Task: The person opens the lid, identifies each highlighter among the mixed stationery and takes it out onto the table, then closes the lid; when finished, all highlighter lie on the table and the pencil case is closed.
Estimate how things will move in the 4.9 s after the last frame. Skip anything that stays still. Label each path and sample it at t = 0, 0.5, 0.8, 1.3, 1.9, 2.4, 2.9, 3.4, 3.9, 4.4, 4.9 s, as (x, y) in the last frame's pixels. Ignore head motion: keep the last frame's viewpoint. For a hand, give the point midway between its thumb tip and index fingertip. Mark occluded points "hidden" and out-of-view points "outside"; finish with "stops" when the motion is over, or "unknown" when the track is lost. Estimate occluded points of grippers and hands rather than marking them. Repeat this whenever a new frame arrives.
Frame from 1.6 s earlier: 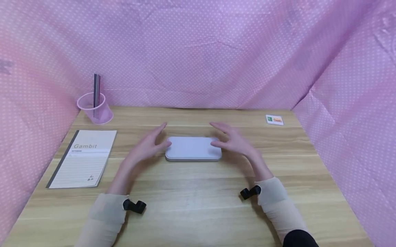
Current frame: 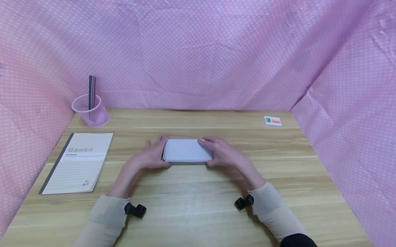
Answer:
right hand: (202, 153) (201, 153) (201, 153) (200, 153) (201, 153) (201, 153) (201, 153) (201, 152) (201, 150) (204, 146) (206, 139)

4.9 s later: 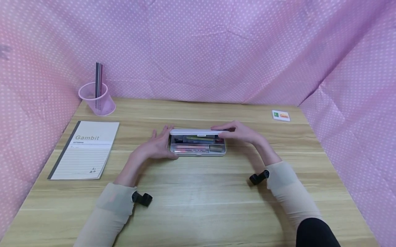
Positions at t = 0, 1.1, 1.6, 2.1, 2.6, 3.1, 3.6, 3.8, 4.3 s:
white hinged pencil case: (198, 140) (198, 133) stops
right hand: (214, 133) (219, 115) (219, 112) (220, 112) (229, 109) (218, 122) (207, 136) stops

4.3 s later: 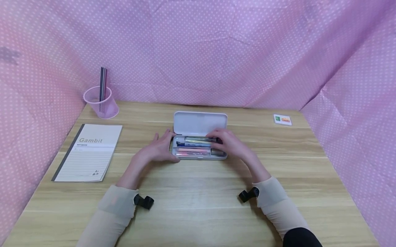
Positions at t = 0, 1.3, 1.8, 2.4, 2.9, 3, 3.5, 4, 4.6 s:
pale green highlighter: (201, 141) (202, 139) (202, 138) (230, 134) (250, 131) (250, 132) (247, 135) stops
right hand: (207, 142) (208, 141) (210, 141) (235, 135) (255, 132) (255, 133) (253, 136) stops

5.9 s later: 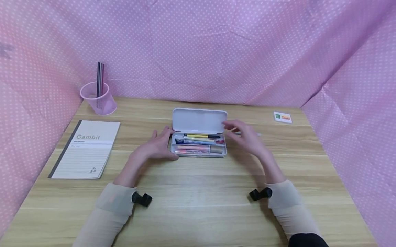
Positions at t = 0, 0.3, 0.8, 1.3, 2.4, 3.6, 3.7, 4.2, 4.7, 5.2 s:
pale yellow highlighter: (199, 139) (199, 139) (199, 139) (200, 139) (200, 141) (239, 137) (246, 137) (248, 139) stops
right hand: (224, 129) (203, 135) (200, 141) (200, 141) (202, 142) (240, 138) (247, 138) (250, 139) stops

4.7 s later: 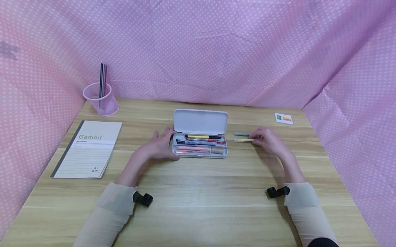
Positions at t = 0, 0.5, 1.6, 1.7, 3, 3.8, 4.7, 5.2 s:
light blue highlighter: (202, 143) (202, 143) (202, 143) (202, 143) (202, 143) (201, 143) (203, 142) (236, 142)
right hand: (251, 141) (251, 142) (251, 142) (251, 141) (201, 139) (203, 144) (207, 141) (240, 143)

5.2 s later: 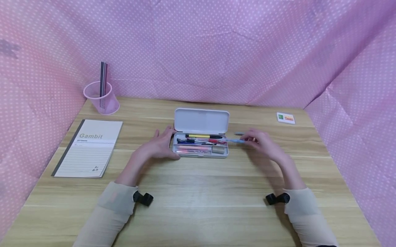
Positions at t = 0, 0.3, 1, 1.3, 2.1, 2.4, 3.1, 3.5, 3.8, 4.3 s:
light blue highlighter: (237, 141) (249, 143) (251, 145) stops
right hand: (242, 143) (254, 145) (257, 147) (256, 148) (255, 147) (256, 147) (255, 146) (238, 140) (206, 140) (194, 149)

